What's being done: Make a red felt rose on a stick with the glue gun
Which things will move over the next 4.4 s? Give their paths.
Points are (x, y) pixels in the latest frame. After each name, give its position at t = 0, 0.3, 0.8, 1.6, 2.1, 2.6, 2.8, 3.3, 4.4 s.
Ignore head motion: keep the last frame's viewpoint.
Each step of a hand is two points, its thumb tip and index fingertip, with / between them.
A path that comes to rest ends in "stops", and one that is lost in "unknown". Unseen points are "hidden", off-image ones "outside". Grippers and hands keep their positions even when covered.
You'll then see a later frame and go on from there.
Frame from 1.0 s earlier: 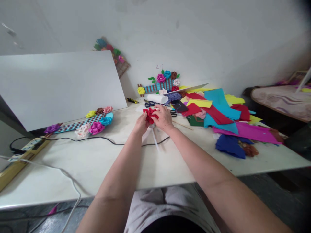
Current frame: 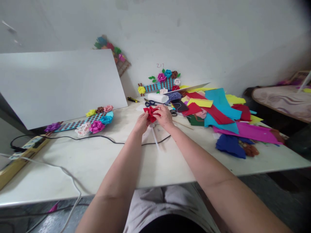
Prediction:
right hand: (154, 114)/(152, 115) (156, 112)/(154, 113) (155, 114)/(153, 113) (156, 110)/(156, 109) (156, 109)/(158, 113) (155, 116)/(157, 117) (154, 116)/(156, 117) (154, 117)/(154, 114) (153, 116)/(153, 116)

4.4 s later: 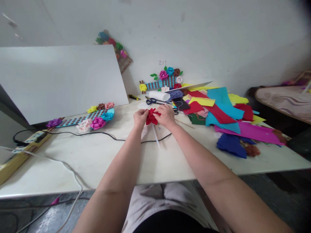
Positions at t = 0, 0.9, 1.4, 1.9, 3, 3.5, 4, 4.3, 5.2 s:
right hand: (154, 113)/(154, 113) (155, 114)/(154, 115) (154, 113)/(154, 115) (155, 113)/(153, 113) (160, 109)/(156, 108) (157, 110)/(157, 110) (157, 110)/(157, 111) (156, 110)/(156, 112) (169, 109)/(166, 109)

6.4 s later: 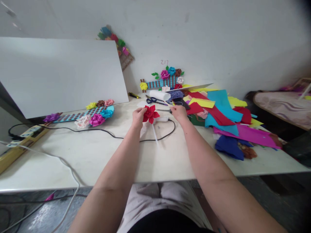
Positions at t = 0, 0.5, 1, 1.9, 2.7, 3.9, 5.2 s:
red felt flower: (151, 114) (152, 115) (152, 115) (154, 117) (153, 121) (151, 122) (151, 122)
thin wooden stick: (169, 104) (160, 105) (157, 107) (158, 109) (158, 115) (158, 117) (156, 114)
left hand: (148, 108)/(146, 112) (150, 109)/(148, 112) (150, 109)/(148, 112) (154, 112)/(152, 110) (155, 114)/(154, 115) (154, 116)/(152, 117) (153, 114)/(148, 118)
right hand: (171, 108)/(170, 111) (161, 107)/(160, 110) (158, 110)/(155, 108) (158, 110)/(154, 107) (156, 113)/(152, 111) stops

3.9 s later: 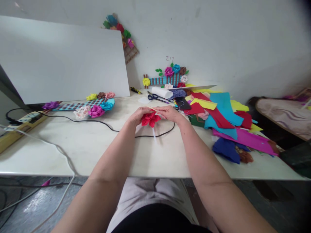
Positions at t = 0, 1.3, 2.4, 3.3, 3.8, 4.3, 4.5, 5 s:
thin wooden stick: (158, 113) (156, 110) (154, 109) (153, 108) (153, 109) (150, 105) stops
left hand: (154, 113)/(152, 113) (153, 111)/(148, 114) (154, 109)/(151, 112) (155, 109)/(151, 114) (154, 110)/(152, 113) (153, 107)/(150, 110) (151, 107)/(149, 110) (151, 106)/(148, 110)

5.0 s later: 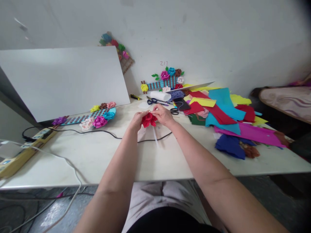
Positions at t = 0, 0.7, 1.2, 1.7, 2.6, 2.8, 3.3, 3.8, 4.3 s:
left hand: (150, 110)/(148, 115) (146, 113)/(146, 108) (147, 111)/(143, 108) (148, 111)/(141, 109) (147, 111)/(145, 111) (147, 111)/(145, 113) (146, 113)/(146, 111) (148, 109)/(145, 115) (150, 111)/(146, 117)

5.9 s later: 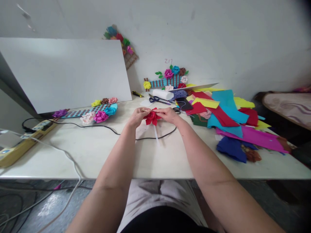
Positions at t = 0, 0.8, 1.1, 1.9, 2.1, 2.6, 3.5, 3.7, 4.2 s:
right hand: (157, 114)/(151, 111) (156, 114)/(152, 112) (156, 114)/(152, 112) (156, 113)/(152, 112) (156, 113)/(152, 112) (155, 112)/(152, 113) (155, 112)/(153, 112) (156, 113)/(154, 111) (159, 113)/(162, 113)

